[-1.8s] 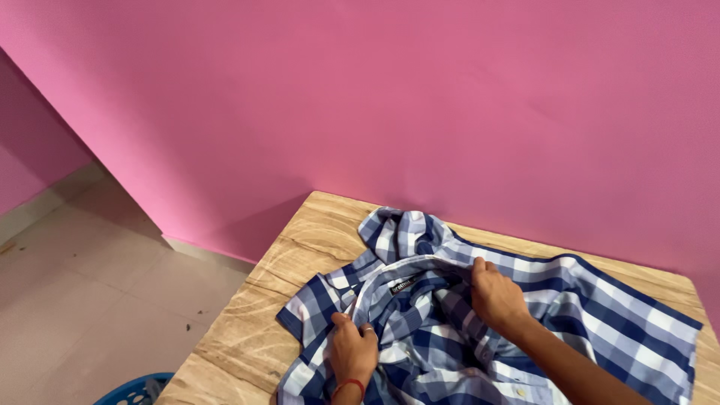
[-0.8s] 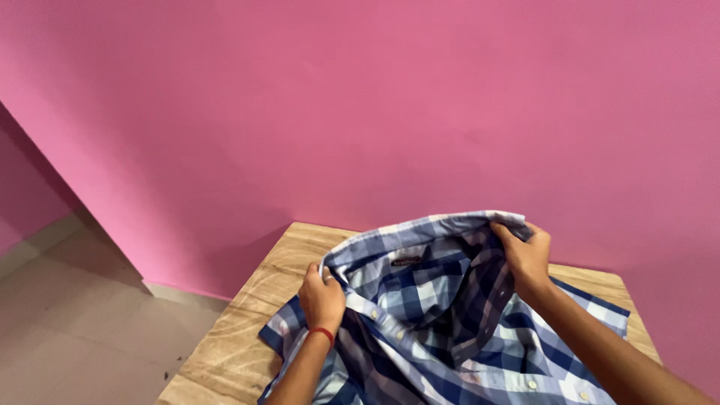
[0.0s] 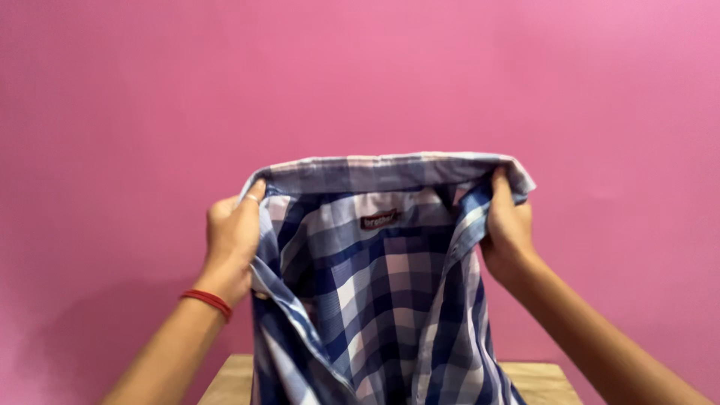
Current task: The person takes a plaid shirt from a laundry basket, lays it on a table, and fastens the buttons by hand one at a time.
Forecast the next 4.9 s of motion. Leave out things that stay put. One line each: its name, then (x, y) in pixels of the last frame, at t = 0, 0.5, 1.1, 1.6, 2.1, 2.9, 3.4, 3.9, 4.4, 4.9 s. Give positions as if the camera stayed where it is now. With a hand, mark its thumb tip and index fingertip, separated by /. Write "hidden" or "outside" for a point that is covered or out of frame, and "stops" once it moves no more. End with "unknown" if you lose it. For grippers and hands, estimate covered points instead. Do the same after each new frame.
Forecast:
blue and white plaid shirt: (380, 304) (417, 188) (457, 84) (454, 54) (428, 106) (407, 238) (378, 305) (377, 333) (372, 379) (372, 392)
left hand: (257, 183)/(274, 207) (288, 52)/(301, 86) outside outside outside (309, 90)/(301, 97) (296, 204)/(296, 212) (351, 253)/(350, 267) outside/(309, 379) outside/(309, 373)
right hand: (502, 171)/(485, 177) (586, 57)/(560, 68) outside outside outside (542, 91)/(557, 103) (482, 210)/(487, 212) (429, 247)/(425, 247) outside/(430, 388) outside/(432, 392)

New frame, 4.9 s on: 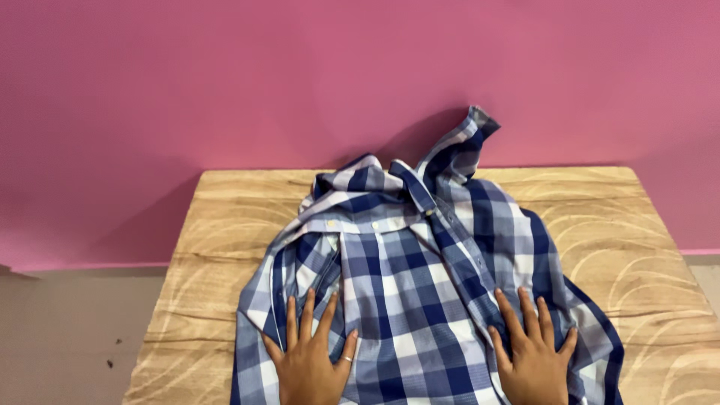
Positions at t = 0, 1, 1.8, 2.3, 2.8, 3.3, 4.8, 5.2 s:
blue and white plaid shirt: (422, 298) (422, 298) (430, 309) (430, 324) (451, 333) (519, 371) (530, 331) (524, 295)
left hand: (356, 333)/(334, 290) (351, 322)/(330, 282) outside outside/(355, 386) outside outside (430, 325)/(428, 322) (474, 286)/(469, 285)
right hand: (491, 330)/(500, 292) (492, 324)/(499, 288) outside/(452, 401) (548, 398)/(524, 355) (685, 392)/(662, 356) (523, 390)/(519, 330) outside (617, 343)/(613, 308)

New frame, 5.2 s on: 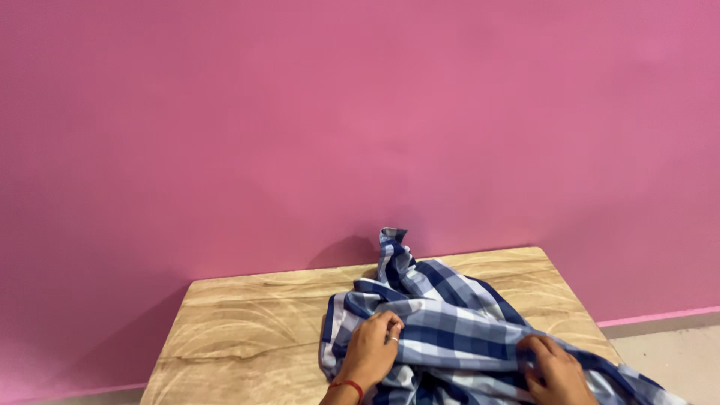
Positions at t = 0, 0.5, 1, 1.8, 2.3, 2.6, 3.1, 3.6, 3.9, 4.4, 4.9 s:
blue and white plaid shirt: (450, 337) (416, 319) (422, 307) (437, 319) (449, 312) (465, 332) (440, 292) (424, 225) (411, 199) (397, 201) (357, 197)
left hand: (399, 325)/(398, 327) (383, 295)/(361, 280) (367, 297)/(361, 305) (343, 277)/(347, 241) (383, 220)/(391, 178) (409, 226)/(442, 193) (445, 134)/(444, 85) outside outside outside outside
right hand: (530, 372)/(520, 342) (453, 288)/(449, 268) (400, 291)/(379, 257) (483, 245)/(474, 240) (467, 247)/(499, 193) (469, 223)/(478, 214) (492, 123)/(479, 141) (443, 145)/(524, 79) (431, 250)/(461, 210) (544, 235)/(589, 197) (392, 242)/(401, 220)

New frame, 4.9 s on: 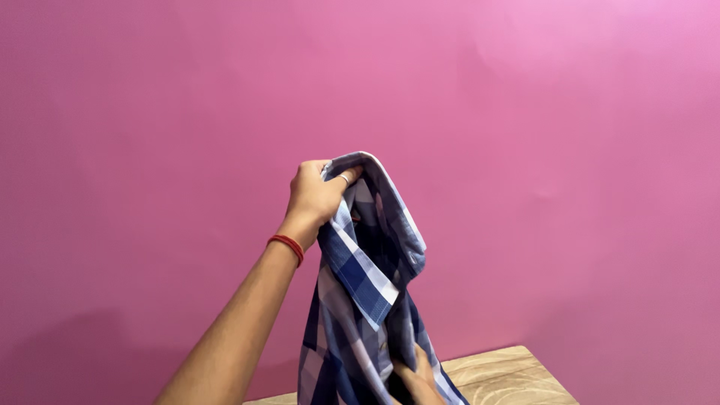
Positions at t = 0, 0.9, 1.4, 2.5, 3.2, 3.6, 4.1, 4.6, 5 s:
blue and white plaid shirt: (366, 315) (465, 308) (438, 387) outside outside outside outside outside outside
left hand: (361, 169)/(357, 178) (272, 217)/(271, 227) (230, 330)/(228, 337) outside outside outside outside outside outside
right hand: (395, 361)/(401, 341) (486, 210)/(482, 209) (415, 289)/(420, 284) outside (509, 399)/(514, 399) (461, 361)/(467, 362) outside outside outside

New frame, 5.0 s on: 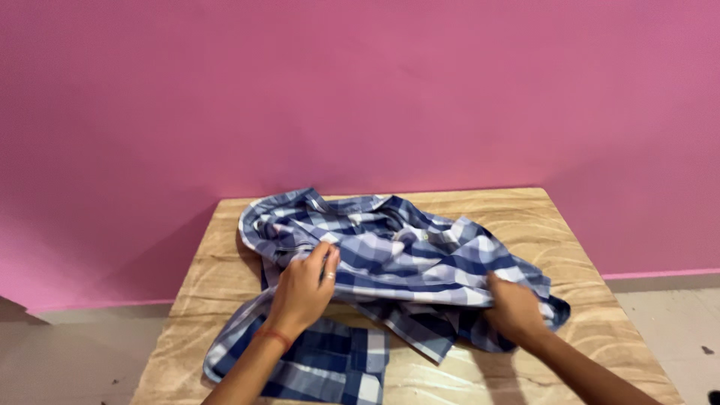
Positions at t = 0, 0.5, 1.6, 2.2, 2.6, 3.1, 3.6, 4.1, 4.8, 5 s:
blue and white plaid shirt: (388, 281) (383, 275) (390, 250) (384, 251) (391, 263) (376, 278) (375, 296) (366, 285) (364, 281) (361, 277)
left hand: (335, 253)/(334, 255) (340, 329)/(339, 326) (391, 219)/(393, 212) (390, 222)/(384, 216) (365, 236)/(361, 241) (300, 245)/(293, 225) (293, 263)/(296, 263) (342, 204)/(344, 211) (396, 223)/(384, 235) (370, 192)/(372, 208)
right hand: (490, 307)/(487, 276) (564, 225)/(570, 205) (468, 255)/(476, 216) (466, 275)/(465, 277) (445, 245)/(441, 237) (430, 280)/(428, 278) (390, 268)/(389, 263) (386, 226)/(388, 217) (410, 269)/(389, 222) (403, 278)/(390, 229)

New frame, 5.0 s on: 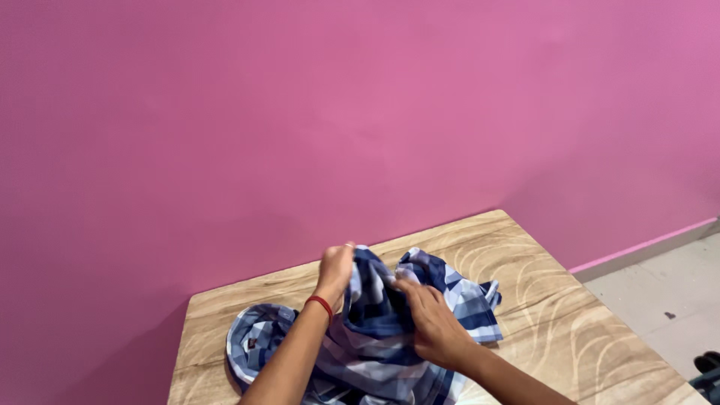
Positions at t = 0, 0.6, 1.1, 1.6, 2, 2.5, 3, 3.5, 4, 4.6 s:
blue and white plaid shirt: (371, 337) (376, 340) (414, 326) (424, 329) (414, 325) (373, 314) (377, 319) (377, 333) (381, 336) (377, 348)
left hand: (357, 245)/(363, 260) (313, 274)/(302, 271) (354, 207)/(345, 212) (352, 300)/(344, 278) (331, 318)/(320, 296) (260, 289)/(237, 275) (324, 314)/(301, 291) (264, 362)/(275, 346) (288, 359)/(290, 339) (242, 388)/(257, 366)
right hand: (415, 328)/(393, 281) (464, 356)/(463, 346) (500, 267)/(494, 257) (502, 327)/(519, 299) (509, 324)/(508, 322) (445, 255)/(439, 240) (463, 322)/(448, 295) (485, 367)/(480, 331) (329, 377)/(310, 334) outside/(523, 372)

